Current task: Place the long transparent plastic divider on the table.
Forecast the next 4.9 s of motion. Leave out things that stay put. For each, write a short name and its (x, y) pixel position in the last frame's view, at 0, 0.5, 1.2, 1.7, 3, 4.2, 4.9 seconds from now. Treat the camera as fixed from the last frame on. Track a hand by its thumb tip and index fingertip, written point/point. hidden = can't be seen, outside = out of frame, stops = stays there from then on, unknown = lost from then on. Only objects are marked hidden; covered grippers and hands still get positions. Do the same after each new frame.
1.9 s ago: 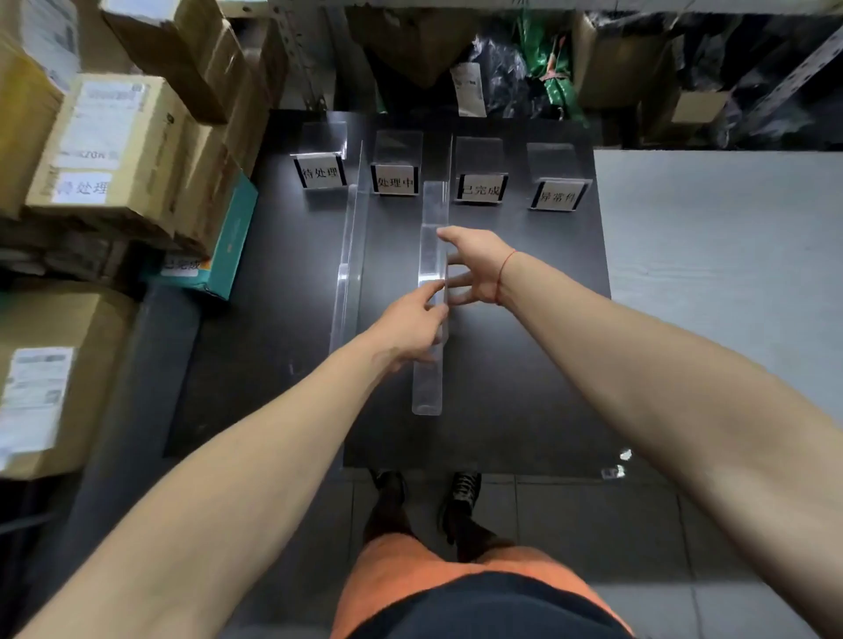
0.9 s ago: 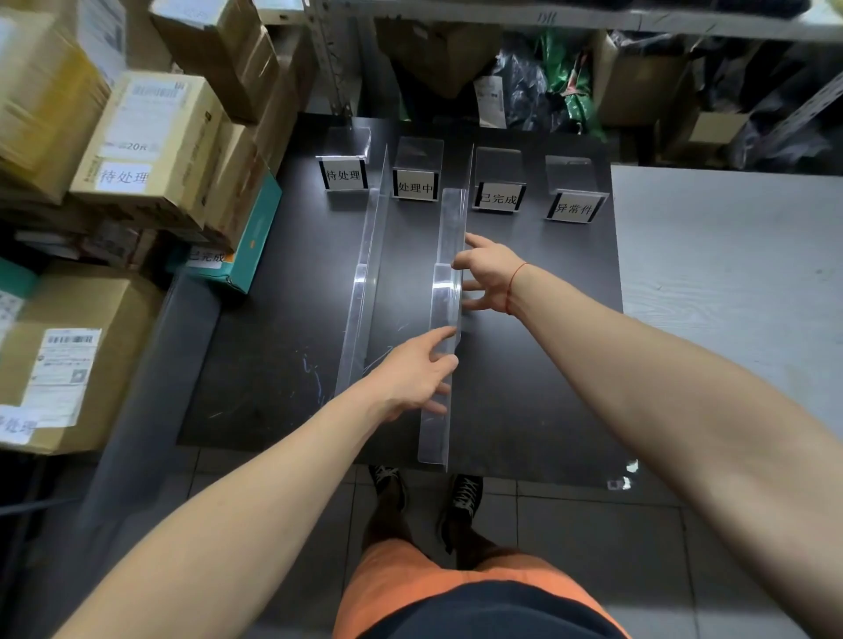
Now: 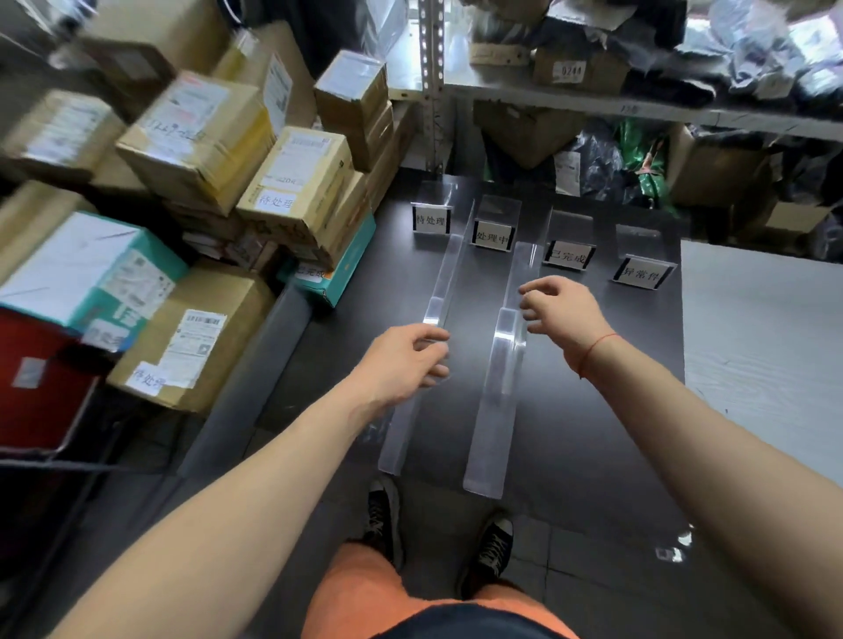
long transparent plastic divider: (244, 395) (244, 395) (251, 363) (301, 393) (296, 370) (599, 386) (598, 341)
long transparent plastic divider: (237, 395) (237, 395) (246, 362) (252, 361) (266, 369) stops
left hand: (440, 343)/(447, 335) (233, 339)/(228, 333) (233, 356)/(241, 364) (223, 353)/(228, 357) (301, 354)/(317, 329) (642, 394)/(620, 346) (619, 350)/(620, 311)
right hand: (533, 301)/(520, 293) (326, 345)/(315, 348) (234, 352)/(269, 350) (313, 371)/(312, 381) (296, 354)/(282, 362) (633, 360)/(604, 369) (626, 320)/(608, 314)

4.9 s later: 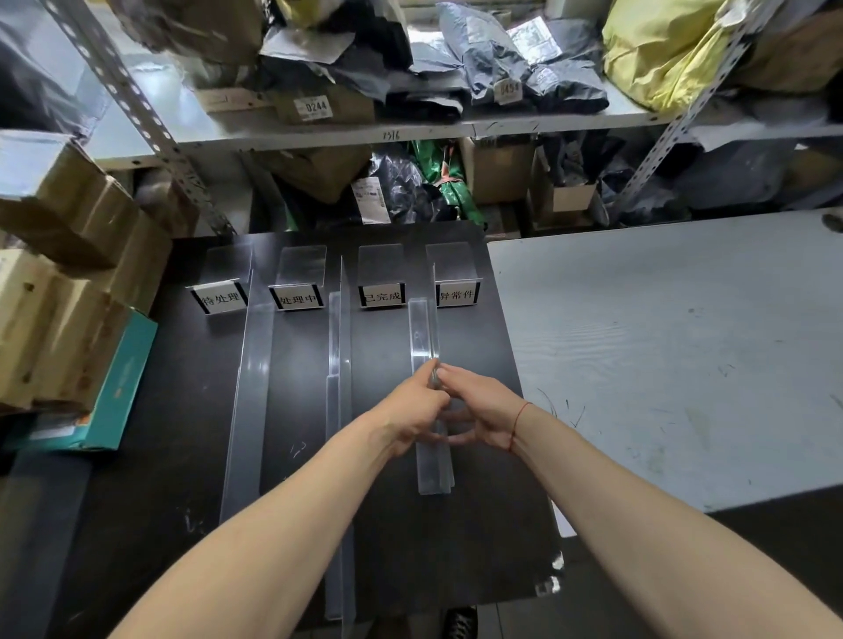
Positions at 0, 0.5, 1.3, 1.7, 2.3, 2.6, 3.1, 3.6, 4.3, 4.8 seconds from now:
long transparent plastic divider: (428, 393) (430, 401) (435, 439) (435, 432) stops
long transparent plastic divider: (33, 553) (33, 553) (33, 553) (33, 553) (33, 553) (30, 581) (105, 592) (95, 598) (364, 455) (544, 433)
left hand: (443, 405)/(439, 355) (457, 439)/(444, 384) (466, 526)/(445, 460) (418, 513)/(416, 475) outside/(15, 637) outside outside outside (320, 579)/(324, 479) (580, 467)/(564, 402)
right hand: (438, 373)/(421, 370) (428, 368)/(431, 370) (430, 419)/(433, 371) (444, 429)/(452, 389) (172, 596)/(150, 592) outside outside/(38, 598) outside (351, 542)/(349, 452) (580, 452)/(575, 397)

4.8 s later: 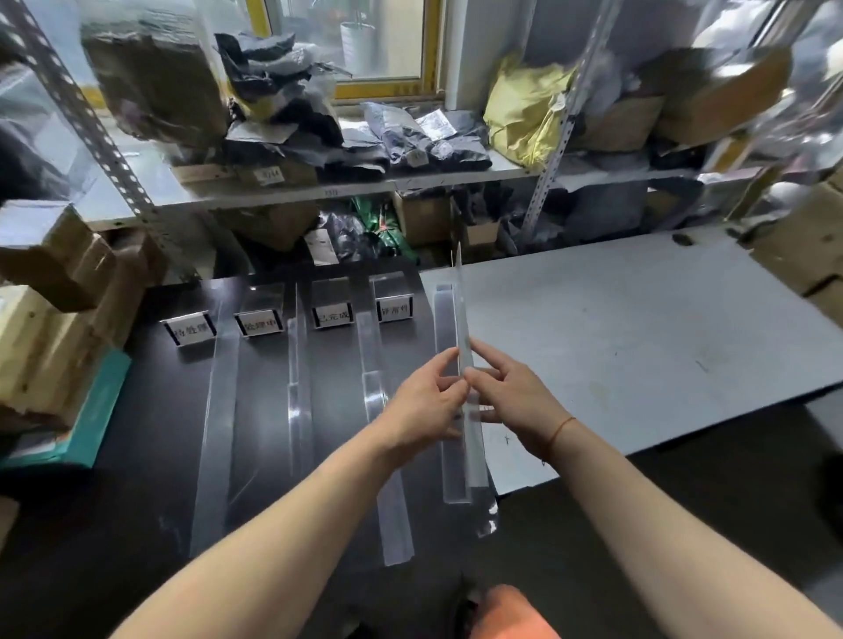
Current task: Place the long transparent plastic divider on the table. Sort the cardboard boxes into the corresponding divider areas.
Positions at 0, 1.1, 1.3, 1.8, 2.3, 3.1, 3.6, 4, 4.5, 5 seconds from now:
long transparent plastic divider: (460, 389) (448, 374) (450, 381) (455, 394) (455, 396) (452, 391) stops
left hand: (465, 379)/(456, 344) (474, 371)/(457, 351) (479, 391)/(462, 370) (488, 422)/(470, 393) (493, 421)/(471, 391) (467, 406)/(458, 397) (386, 388)/(394, 387) (273, 441)/(270, 428) outside outside
right hand: (467, 373)/(463, 340) (457, 340)/(454, 325) (454, 341)/(452, 328) (452, 340)/(450, 333) (461, 370)/(454, 337) (458, 365)/(466, 338) (444, 358)/(427, 357) (385, 394)/(366, 390) (175, 446)/(145, 430) outside

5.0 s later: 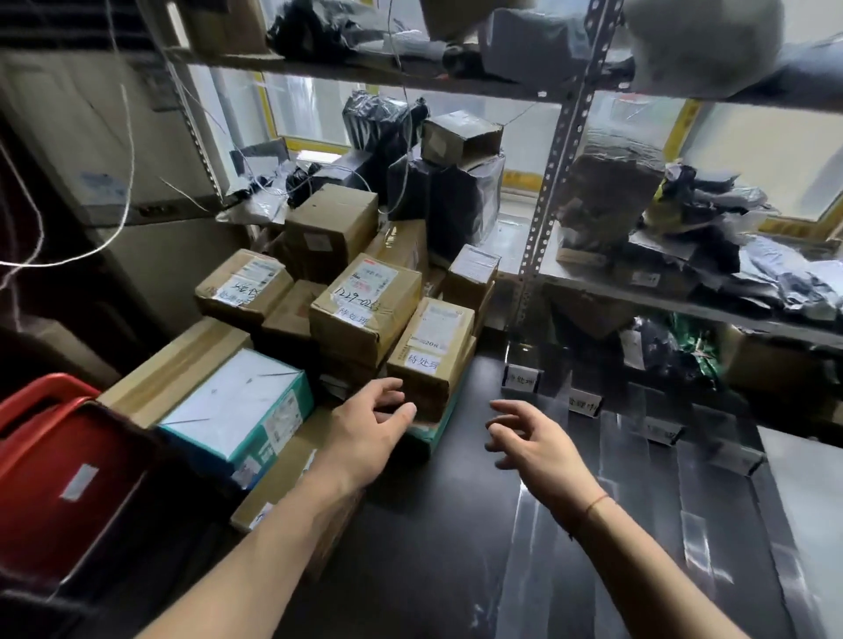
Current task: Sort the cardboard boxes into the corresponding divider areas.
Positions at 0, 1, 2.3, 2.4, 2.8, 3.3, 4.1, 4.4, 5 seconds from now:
cardboard box marked 1229-0253: (365, 306) (372, 304) (541, 333) (542, 351) (515, 386) (519, 414) (526, 404) (524, 396) (506, 398)
left hand: (411, 403)/(402, 378) (323, 284)/(330, 285) (504, 341)/(497, 317) (512, 359)/(503, 339) (492, 390)/(483, 377) (495, 419)/(487, 405) (502, 413)/(486, 400) (509, 407)/(500, 405) (445, 325)/(452, 322)
right hand: (495, 427)/(490, 405) (374, 307)/(376, 314) (565, 366)/(571, 352) (566, 378)/(571, 366) (573, 414)/(583, 414) (566, 427)/(561, 430) (563, 424)/(558, 431) (565, 418)/(567, 428) (516, 344)/(511, 340)

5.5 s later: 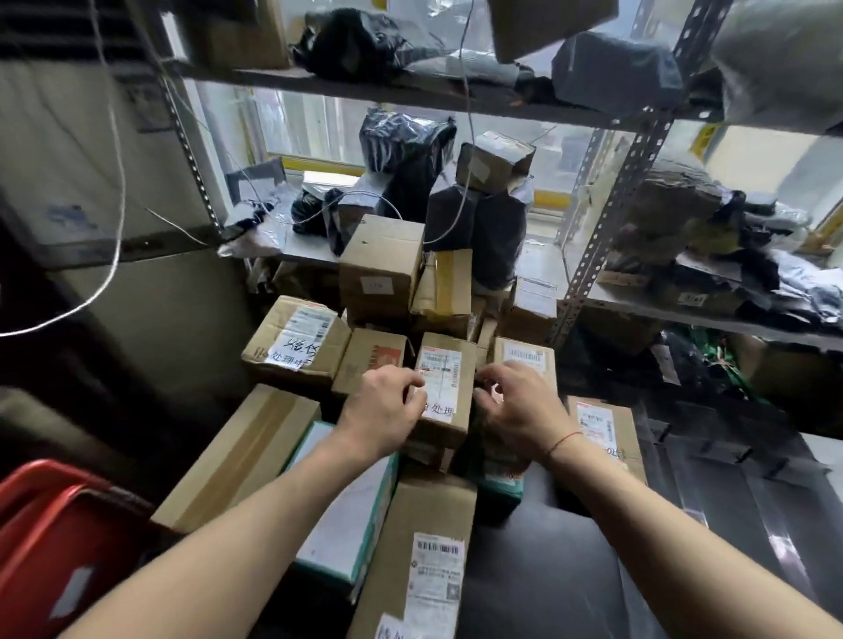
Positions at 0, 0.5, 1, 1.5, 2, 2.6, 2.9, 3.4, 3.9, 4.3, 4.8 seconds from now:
narrow cardboard box marked 28-56: (524, 375) (524, 375) (519, 387) (524, 378) (513, 387) (583, 359) (621, 373) (620, 409) (612, 420) stops
left hand: (424, 388)/(421, 380) (428, 412)/(418, 350) (488, 432)/(490, 362) (500, 420)/(502, 355) (493, 426)/(496, 364) (565, 379)/(562, 333) (602, 393)/(602, 348) (612, 429)/(606, 396) (606, 437)/(595, 404) (609, 430)/(595, 402) (563, 409)/(560, 389)
right hand: (471, 386)/(472, 377) (434, 430)/(444, 344) (501, 421)/(542, 344) (529, 428)/(560, 358) (515, 417)/(540, 386) (597, 394)/(614, 373) (651, 423)/(653, 381) (661, 443)/(660, 411) (655, 450)/(651, 422) (659, 443)/(661, 425) (623, 423)/(621, 414)

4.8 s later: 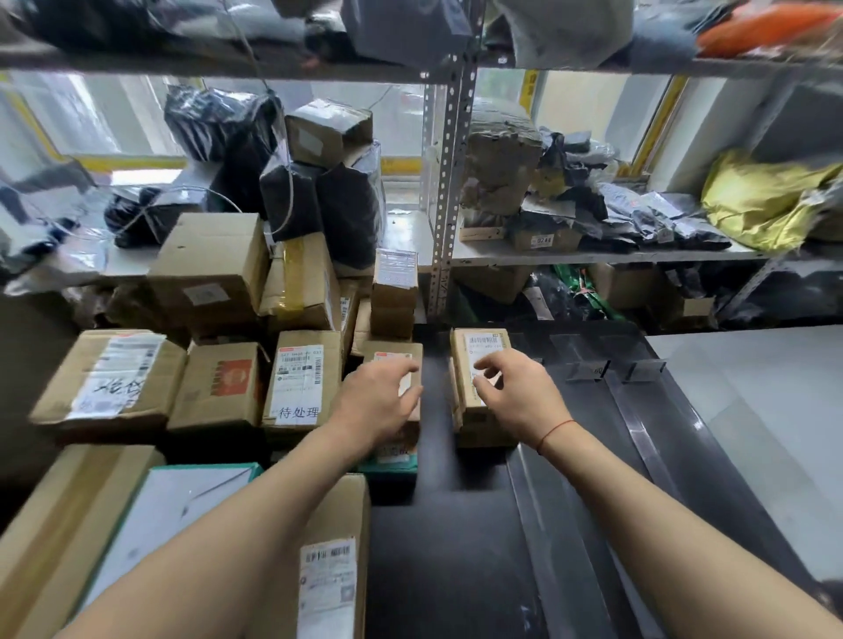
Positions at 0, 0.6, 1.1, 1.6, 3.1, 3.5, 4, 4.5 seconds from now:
cardboard box labeled 已完成: (211, 267) (211, 267) (211, 267) (217, 261) (209, 280) (232, 281) (366, 311) (503, 339)
left hand: (419, 381)/(417, 360) (279, 416)/(275, 385) (174, 332)/(167, 304) (188, 299)/(140, 248) (136, 279)/(137, 263) (131, 281)/(161, 262) (302, 323)/(321, 305) (470, 341)/(473, 325)
right hand: (478, 378)/(476, 370) (360, 401)/(358, 384) (238, 330)/(251, 310) (199, 295)/(223, 240) (213, 283)/(235, 266) (246, 296)/(254, 276) (408, 340)/(412, 313) (577, 364)/(564, 340)

